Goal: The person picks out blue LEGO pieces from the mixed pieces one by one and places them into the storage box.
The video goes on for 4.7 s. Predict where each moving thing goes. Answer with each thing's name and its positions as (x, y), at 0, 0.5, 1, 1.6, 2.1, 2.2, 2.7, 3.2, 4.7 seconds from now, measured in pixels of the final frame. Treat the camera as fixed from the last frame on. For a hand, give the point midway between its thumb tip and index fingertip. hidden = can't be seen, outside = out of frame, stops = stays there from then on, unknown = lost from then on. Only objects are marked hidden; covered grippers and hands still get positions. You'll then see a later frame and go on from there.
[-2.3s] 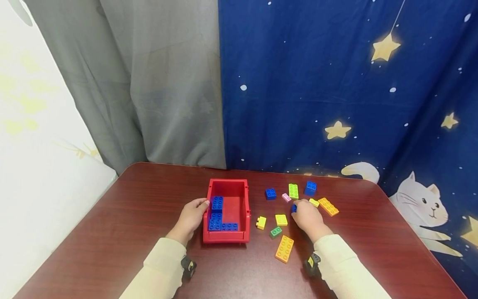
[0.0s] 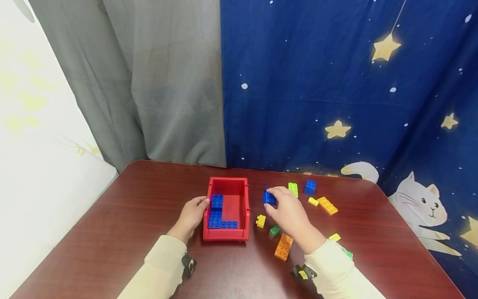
small blue LEGO brick: (270, 198) (254, 201) (245, 204) (238, 207) (233, 210) (232, 210) (228, 213) hidden hidden
right hand: (262, 198) (246, 202) (237, 204) (230, 208) (225, 212) (224, 212) (221, 215) stops

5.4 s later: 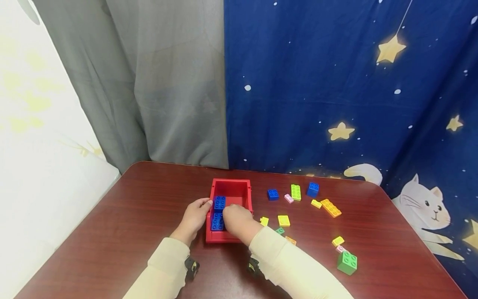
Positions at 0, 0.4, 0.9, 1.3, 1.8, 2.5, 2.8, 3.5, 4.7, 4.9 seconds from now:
right hand: (221, 224) (221, 224) (221, 225) (222, 225) (224, 223) (223, 221) (227, 219) (251, 213) (271, 195) (271, 194)

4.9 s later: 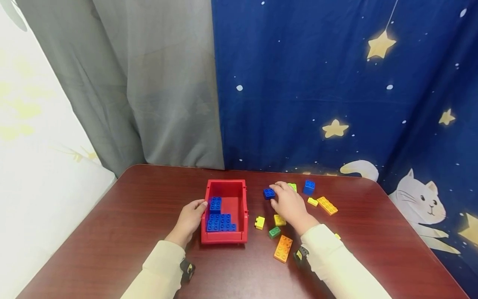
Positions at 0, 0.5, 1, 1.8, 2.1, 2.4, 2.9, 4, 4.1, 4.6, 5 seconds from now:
right hand: (267, 194) (263, 192) (262, 192) (261, 195) (261, 195) (262, 196) (263, 196) (262, 196) (262, 196) (262, 193) (258, 188)

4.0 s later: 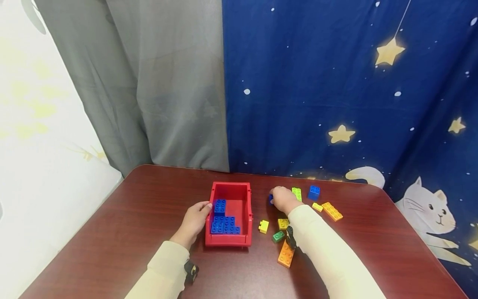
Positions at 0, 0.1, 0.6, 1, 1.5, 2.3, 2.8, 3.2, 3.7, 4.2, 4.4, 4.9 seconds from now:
small blue LEGO brick: (273, 198) (273, 198) (272, 196) (269, 192) (264, 192) (252, 196) (246, 199) (242, 201) (238, 203) (233, 206) (232, 207) (229, 208)
right hand: (266, 199) (266, 199) (266, 196) (262, 191) (257, 192) (246, 197) (240, 201) (236, 203) (231, 205) (226, 206) (225, 207) (223, 209)

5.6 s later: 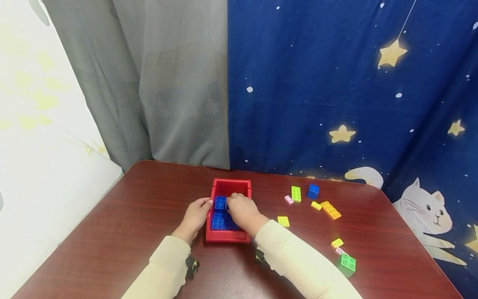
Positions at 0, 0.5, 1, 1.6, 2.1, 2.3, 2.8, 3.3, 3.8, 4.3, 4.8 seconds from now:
right hand: (223, 209) (222, 208) (222, 209) (221, 209) (221, 209) (221, 209) (221, 210) (224, 211) (224, 209) (225, 207) (239, 203)

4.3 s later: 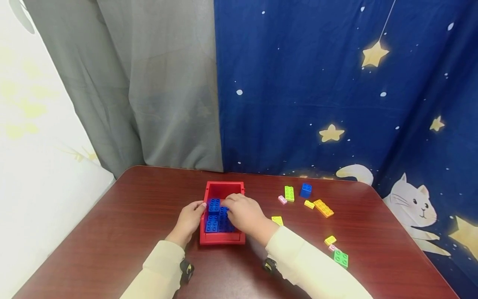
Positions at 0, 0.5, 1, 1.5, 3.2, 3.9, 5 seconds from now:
tall blue LEGO brick: (305, 190) (305, 190) (305, 190) (305, 190) hidden hidden (295, 180)
right hand: (218, 209) (232, 204) (251, 194) (271, 186) (298, 187) (301, 187) (290, 179)

